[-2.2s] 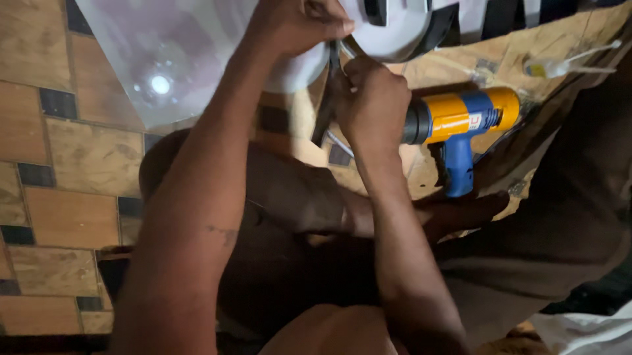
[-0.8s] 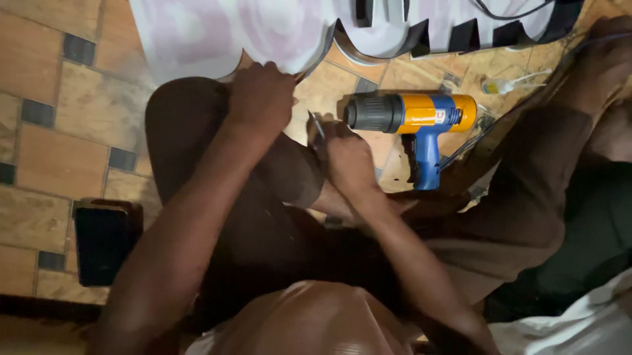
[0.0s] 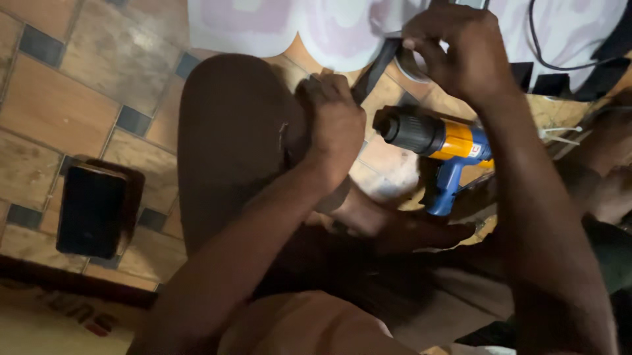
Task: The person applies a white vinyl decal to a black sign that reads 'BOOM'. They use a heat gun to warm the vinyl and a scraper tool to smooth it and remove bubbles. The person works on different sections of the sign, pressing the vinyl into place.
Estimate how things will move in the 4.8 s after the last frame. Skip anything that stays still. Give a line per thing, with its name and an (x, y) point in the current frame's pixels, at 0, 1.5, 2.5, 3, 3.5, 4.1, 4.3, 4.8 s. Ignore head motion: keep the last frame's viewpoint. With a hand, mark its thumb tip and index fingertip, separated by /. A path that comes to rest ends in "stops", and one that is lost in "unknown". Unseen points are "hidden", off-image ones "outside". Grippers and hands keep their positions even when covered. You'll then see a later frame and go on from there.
black edging strip: (375, 71) (385, 70) hidden hidden hidden (346, 64) (344, 66) (338, 65)
silver pencil: (397, 35) (402, 43) hidden hidden hidden (373, 176) stops
left hand: (345, 117)/(334, 101) (351, 126)/(342, 106) (318, 92)/(309, 87) (311, 94)/(304, 97) (313, 92)/(307, 99) (305, 93)/(301, 78) (306, 87)/(301, 71) (304, 85)/(300, 68)
right hand: (409, 43)/(413, 35) (407, 65)/(408, 60) unknown

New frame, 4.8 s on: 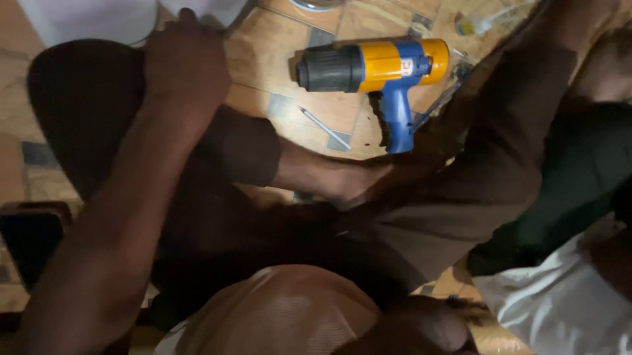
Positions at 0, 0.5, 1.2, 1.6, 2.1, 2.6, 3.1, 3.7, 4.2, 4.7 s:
small glue bottle: (474, 25) (474, 25) hidden hidden hidden hidden hidden hidden hidden outside
left hand: (212, 55)/(202, 38) (224, 51)/(207, 37) (217, 53)/(212, 31) (215, 55)/(214, 24) (210, 53)/(208, 20) (206, 54)/(203, 31) (203, 58)/(203, 32) (206, 58)/(204, 36) (209, 52)/(208, 29) (220, 54)/(217, 27)
right hand: (386, 238)/(394, 222) (479, 45)/(490, 34) (368, 5)/outside outside outside outside outside (327, 3)/outside (330, 4)/outside (469, 18)/outside

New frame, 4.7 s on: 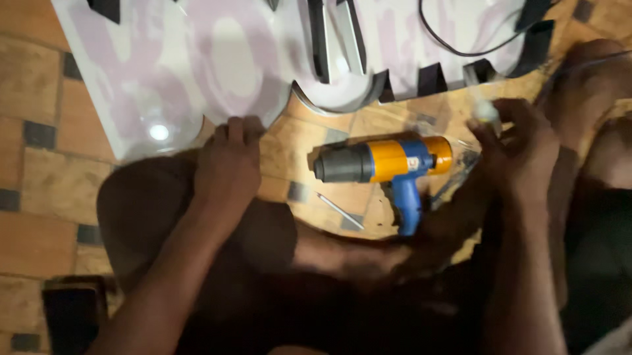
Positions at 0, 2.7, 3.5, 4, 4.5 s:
black edging strip: (275, 120) hidden hidden (263, 133) (258, 134)
small glue bottle: (485, 111) (465, 127) stops
left hand: (250, 154)/(250, 132) (247, 145)/(244, 146) unknown

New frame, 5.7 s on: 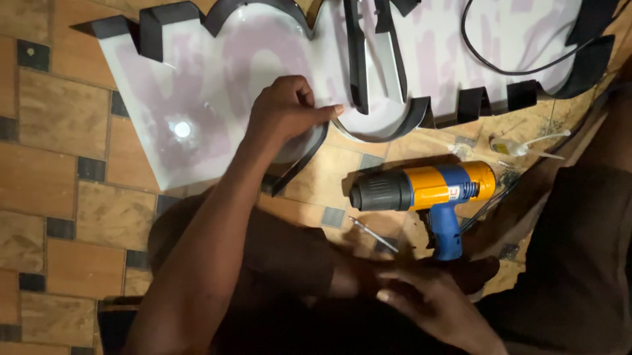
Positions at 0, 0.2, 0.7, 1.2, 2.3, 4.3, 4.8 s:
black hair straightener: (371, 39) (371, 39) (371, 39) (371, 39) (371, 39) (371, 39) (367, 80)
left hand: (339, 114)/(305, 113) (339, 112)/(305, 109) (339, 112)/(303, 110) (341, 113)/(305, 109) (341, 113)/(306, 109) (341, 100)/(317, 93) (305, 69)/(292, 74)
right hand: (383, 299)/(375, 270) (392, 288)/(390, 263) (393, 284)/(392, 259) (392, 281)/(395, 260) (392, 280)/(392, 257) (426, 225)/(460, 219) unknown

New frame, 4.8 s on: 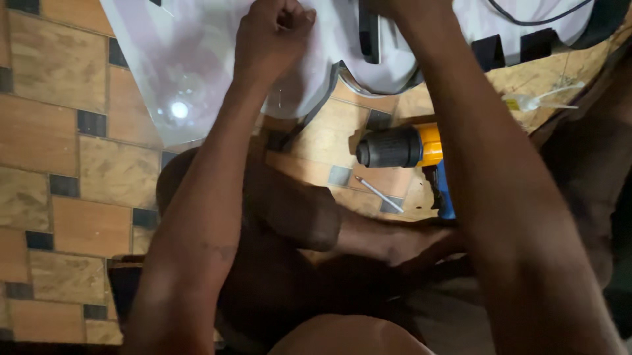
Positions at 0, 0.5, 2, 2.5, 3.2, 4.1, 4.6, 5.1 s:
black edging strip: (315, 110) (315, 110) (327, 119) (327, 127) (317, 129) stops
black hair straightener: (379, 28) (372, 57) (436, 88) (427, 93) (404, 103) (400, 102) (400, 91) (389, 95)
left hand: (312, 14)/(298, 20) outside (365, 16)/(375, 48) (366, 27)/(381, 31) (360, 20)/(376, 50) (367, 19)/(378, 65) (371, 19)/(385, 61) (377, 35)/(373, 74)

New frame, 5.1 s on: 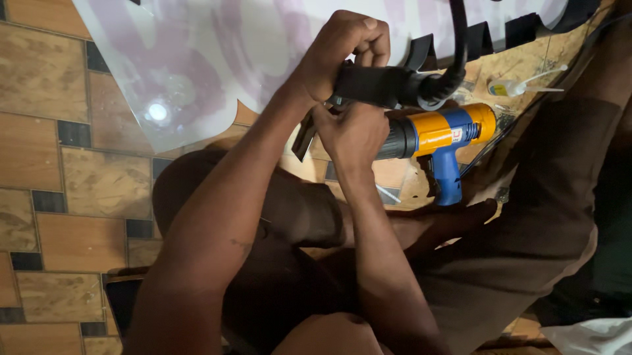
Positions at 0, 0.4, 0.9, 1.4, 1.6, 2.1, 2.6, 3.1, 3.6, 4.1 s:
black edging strip: (310, 128) (310, 127) (307, 123) (314, 117) (318, 108) (320, 100) (322, 94) (322, 99) (317, 106) (316, 109)
black hair straightener: (383, 87) (382, 86) (385, 84) (375, 72) (369, 69) (373, 55) (367, 76) (380, 56) (378, 81) (380, 82)
left hand: (372, 27)/(368, 67) (374, 29)/(368, 67) (370, 26)/(378, 54) outside (310, 127)/(297, 109) (305, 136)/(304, 138) (309, 129)/(308, 128) (304, 137)/(301, 133) (308, 131)/(306, 131) (310, 132)/(311, 131)
right hand: (319, 107)/(339, 103) (317, 105)/(338, 102) (369, 145)/(390, 45) (334, 103)/(334, 58) (346, 91)/(339, 53) (357, 62)/(349, 31) (357, 80)/(354, 43) (359, 69)/(355, 42) (352, 77)/(348, 66) (351, 70)/(353, 62)

